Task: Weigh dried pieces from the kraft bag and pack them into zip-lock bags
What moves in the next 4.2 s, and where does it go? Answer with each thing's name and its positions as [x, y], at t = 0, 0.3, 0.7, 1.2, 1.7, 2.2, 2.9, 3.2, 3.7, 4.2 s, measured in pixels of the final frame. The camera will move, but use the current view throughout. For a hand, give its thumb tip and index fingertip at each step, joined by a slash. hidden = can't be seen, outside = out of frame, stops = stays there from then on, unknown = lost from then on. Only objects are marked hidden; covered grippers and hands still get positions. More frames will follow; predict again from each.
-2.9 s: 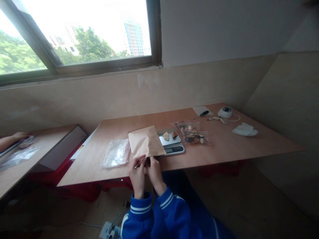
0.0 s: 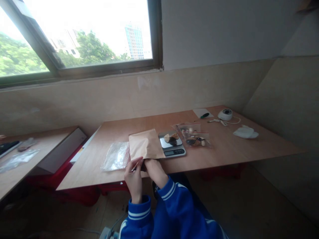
right hand: [142, 165]/[142, 163] [147, 167]/[141, 165] [148, 168]/[140, 164] [152, 175]/[148, 170] [165, 144]/[163, 143] [165, 157]/[158, 160] unknown

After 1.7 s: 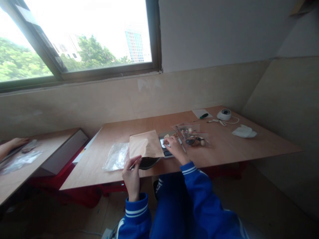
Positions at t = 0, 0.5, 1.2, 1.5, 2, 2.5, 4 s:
right hand: [165, 144]/[163, 142] [165, 156]/[158, 158] unknown

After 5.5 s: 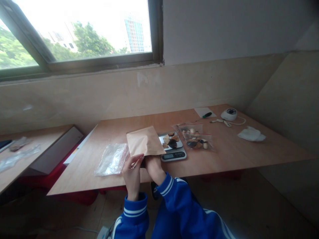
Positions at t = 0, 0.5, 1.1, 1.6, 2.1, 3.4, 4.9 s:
brown kraft paper pouch: [145, 142] [145, 142] [145, 144] [144, 146] [142, 149] [142, 137] [141, 138]
left hand: [142, 157]/[143, 156] [143, 158]/[144, 157] [141, 159]/[141, 157] [137, 158]/[137, 156] [135, 165]/[135, 162] [137, 156]/[137, 153] [120, 168]/[119, 167]

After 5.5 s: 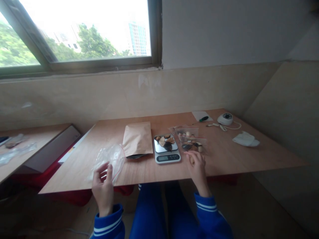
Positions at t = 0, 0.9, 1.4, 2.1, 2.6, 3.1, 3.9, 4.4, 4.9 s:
clear zip-lock bag: [108, 163] [143, 166] [129, 175] [143, 175] [149, 155] [158, 151] [155, 154] stops
bunch of mixed dried pieces: [165, 141] [165, 141] [165, 141] [163, 141] [163, 142] [165, 137] [162, 140] [161, 140] [159, 131]
left hand: [111, 165]/[107, 163] [131, 168]/[134, 164] [121, 170]/[124, 169] [134, 164]/[134, 163] [141, 152]/[141, 151] [153, 150]/[150, 146] unknown
right hand: [187, 156]/[184, 154] [160, 164]/[158, 164] [189, 154]/[183, 153] [166, 147]/[161, 141] [170, 146]/[164, 142] [161, 138]/[160, 130] [161, 142]/[158, 137] [161, 142]/[161, 139] [160, 129]/[156, 132]

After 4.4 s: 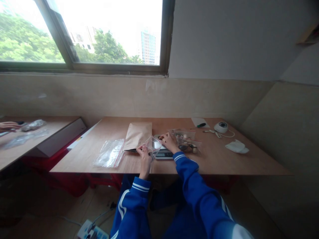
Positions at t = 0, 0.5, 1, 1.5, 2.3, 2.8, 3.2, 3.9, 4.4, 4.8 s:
clear zip-lock bag: [154, 148] [155, 147] [155, 148] [154, 146] [163, 158] [168, 157] [166, 159] [164, 159] [163, 161] [162, 161]
bunch of mixed dried pieces: [161, 139] [160, 129] [153, 140] [154, 147] [162, 161] [168, 162] [165, 164] [164, 162] [163, 164] [161, 163]
left hand: [143, 145]/[148, 143] [146, 145]/[148, 143] [148, 144]/[147, 143] [145, 142]/[148, 140] [159, 146]/[162, 146] [158, 151]/[158, 151] [152, 150]/[153, 153] [149, 153]/[150, 153] stops
right hand: [160, 140]/[160, 138] [161, 127]/[158, 130] [151, 140]/[151, 139] [161, 129]/[157, 128] [173, 150]/[171, 149] [183, 151]/[182, 152] [181, 152]/[180, 150] [182, 152]/[181, 152] [181, 151]/[180, 152] [176, 152]/[174, 151]

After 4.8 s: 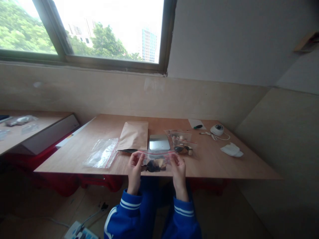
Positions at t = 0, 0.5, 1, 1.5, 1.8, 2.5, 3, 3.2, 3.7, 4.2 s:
left hand: [144, 154]/[142, 155] [144, 155]/[143, 156] [146, 156]/[146, 155] [148, 157]/[149, 156] [148, 158]/[148, 158] [152, 158]/[153, 157] [150, 158]/[149, 156] [150, 159]/[151, 158] [154, 161]/[154, 160] [155, 163]/[154, 160]
right hand: [170, 154]/[169, 153] [173, 156]/[172, 157] [173, 155]/[170, 155] [170, 157]/[168, 158] [171, 157]/[170, 159] [167, 158]/[165, 157] [166, 157]/[165, 157] [165, 159]/[162, 155] [162, 159]/[162, 160] [158, 160]/[157, 159]

